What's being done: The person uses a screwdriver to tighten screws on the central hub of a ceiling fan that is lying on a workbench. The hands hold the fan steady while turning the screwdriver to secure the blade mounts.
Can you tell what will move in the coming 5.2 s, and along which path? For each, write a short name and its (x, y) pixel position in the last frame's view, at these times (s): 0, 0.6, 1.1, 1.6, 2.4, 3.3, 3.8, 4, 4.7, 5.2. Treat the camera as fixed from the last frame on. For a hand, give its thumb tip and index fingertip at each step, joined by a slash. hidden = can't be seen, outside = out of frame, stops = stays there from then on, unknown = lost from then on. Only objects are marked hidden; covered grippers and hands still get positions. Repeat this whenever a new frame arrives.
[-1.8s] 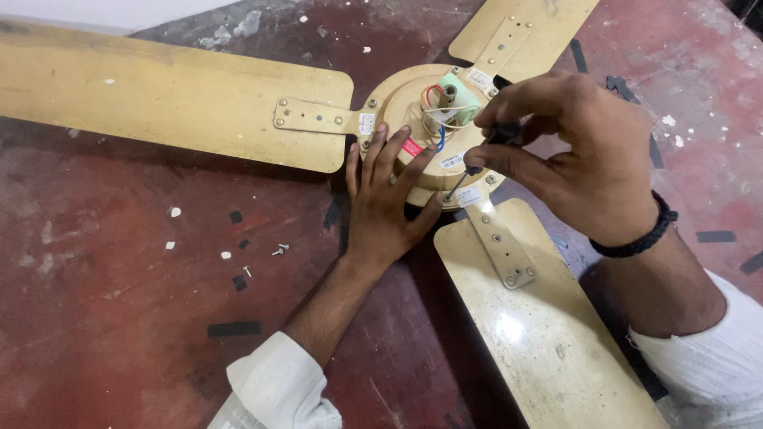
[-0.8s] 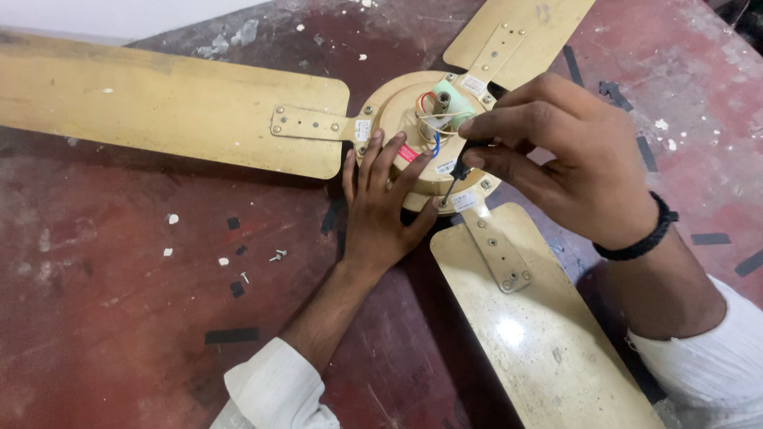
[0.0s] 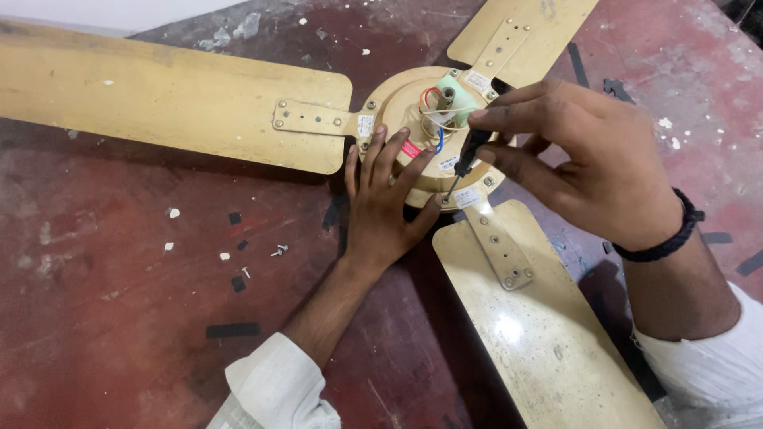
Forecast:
right hand: (488, 161)/(492, 126) (473, 157)/(512, 128) (478, 162)/(477, 120) (482, 145)/(487, 119) (485, 142)/(498, 112) (474, 174)/(487, 127) (473, 169)/(492, 124) (472, 146)/(496, 111) (471, 164)/(489, 121) (475, 151)/(493, 115)

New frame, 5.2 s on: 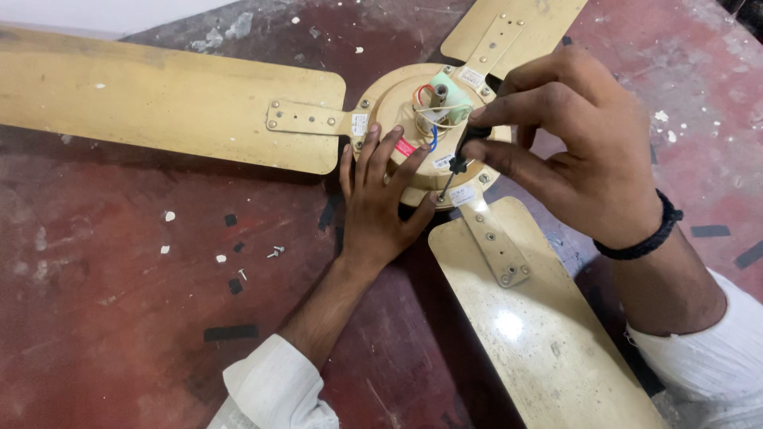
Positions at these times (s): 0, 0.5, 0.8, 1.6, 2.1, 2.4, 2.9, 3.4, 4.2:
right hand: (470, 149)/(488, 113) (474, 128)/(491, 104) (480, 151)/(500, 113) (479, 150)/(492, 112) (477, 163)/(494, 116) (488, 134)/(493, 107) (485, 140)/(489, 116) (481, 162)/(497, 126) (484, 148)/(496, 116)

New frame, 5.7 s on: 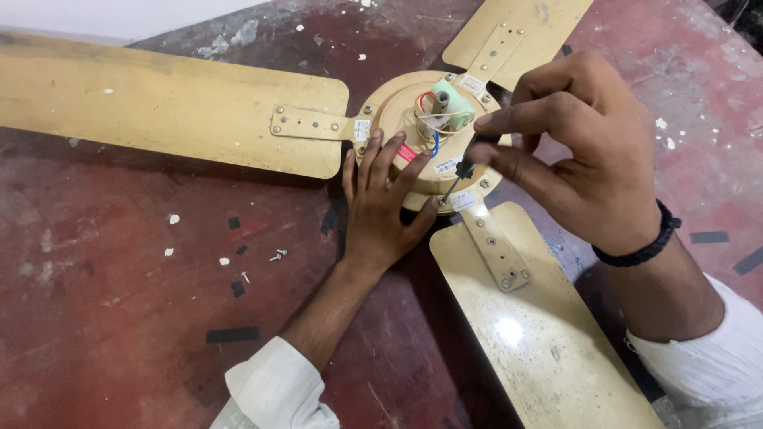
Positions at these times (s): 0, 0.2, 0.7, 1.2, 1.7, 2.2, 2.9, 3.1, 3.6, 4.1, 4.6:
left hand: (436, 201)/(427, 154) (435, 200)/(427, 154) (435, 200)/(427, 154) (435, 200)/(427, 155) (436, 201)/(428, 155) (436, 201)/(428, 155) (437, 202)/(428, 155) (437, 200)/(428, 152) (435, 202)/(428, 154) (439, 200)/(429, 154) (441, 207)/(444, 182)
right hand: (472, 153)/(492, 121) (481, 136)/(491, 113) (494, 129)/(504, 106) (481, 143)/(503, 105) (488, 143)/(490, 116) (492, 133)/(502, 103) (491, 146)/(501, 114) (473, 175)/(515, 123) (489, 140)/(498, 107) (479, 146)/(491, 113) (496, 159)/(489, 135)

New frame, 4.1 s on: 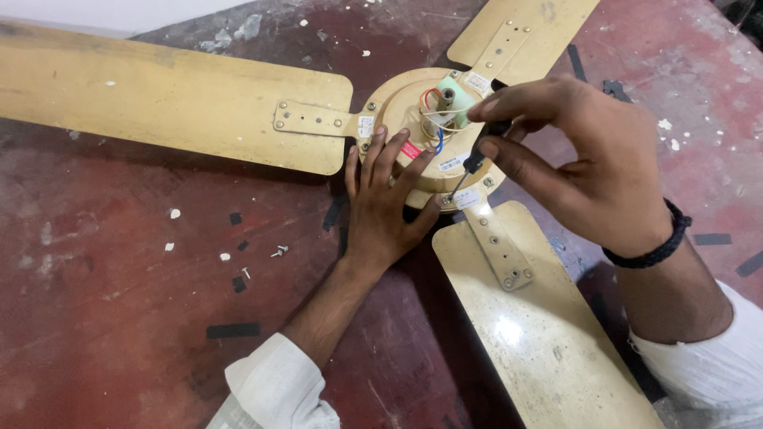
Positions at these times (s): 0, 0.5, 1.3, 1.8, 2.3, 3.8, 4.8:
black-handled screwdriver: (476, 158) (476, 165) (474, 170) (470, 171) (468, 181) (455, 176) (429, 220)
small metal screw: (448, 200) (444, 199) (441, 198) (442, 199) (442, 201) (414, 186) (259, 232)
left hand: (441, 198)/(432, 152) (443, 206)/(446, 180) (447, 206)/(437, 192) (445, 205)/(445, 188) (448, 206)/(444, 191) (419, 189)/(409, 181) (260, 241)/(248, 235)
right hand: (483, 144)/(496, 110) (500, 157)/(493, 133) (504, 174)/(495, 138) (479, 171)/(493, 124) (475, 201)/(478, 159) (493, 176)/(492, 139) (468, 217)/(466, 178)

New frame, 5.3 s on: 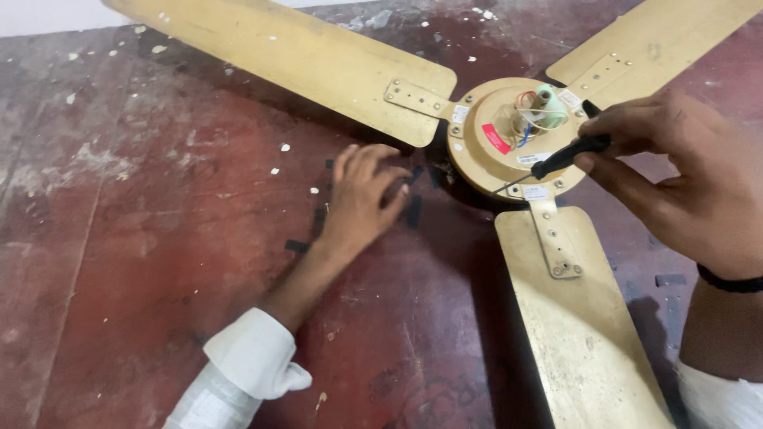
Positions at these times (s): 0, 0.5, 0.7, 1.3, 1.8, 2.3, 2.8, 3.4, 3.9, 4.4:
black-handled screwdriver: (550, 164) (618, 154) (623, 150) (633, 140) (637, 141) (619, 143) (623, 147) (597, 152) (605, 160) (596, 156)
left hand: (406, 190)/(403, 175) (503, 220)/(537, 190) (498, 203)/(542, 191) (500, 201)/(545, 191) (500, 200)/(544, 191) (512, 200)/(551, 186) stops
right hand: (586, 159)/(594, 123) (636, 138)/(664, 112) (640, 132)/(675, 113) (647, 121)/(697, 111) (660, 125)/(692, 109) (626, 124)/(666, 110) (632, 131)/(659, 112) (652, 94)/(622, 121) (690, 89)/(640, 133) (665, 91)/(627, 136)

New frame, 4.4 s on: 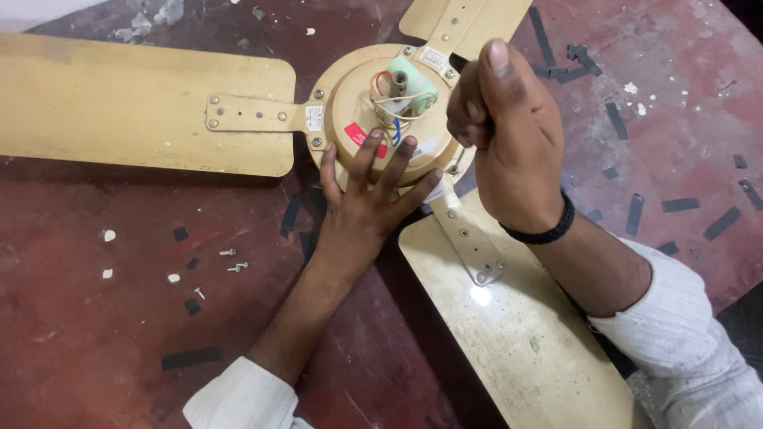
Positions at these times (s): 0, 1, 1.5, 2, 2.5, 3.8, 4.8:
black-handled screwdriver: (461, 150) (461, 166) (467, 135) (475, 138) (487, 142) (481, 150) (459, 168)
left hand: (402, 196)/(438, 172) (409, 199)/(439, 178) (396, 189)/(436, 170) (408, 196)/(433, 169) (409, 197)/(434, 169) (406, 195)/(435, 171) (417, 200)/(435, 174)
right hand: (511, 55)/(488, 112) (490, 78)/(520, 134) (453, 88)/(458, 91) (450, 118)/(486, 87) (480, 125)/(502, 108) (483, 155)/(482, 112) (474, 83)/(463, 147)

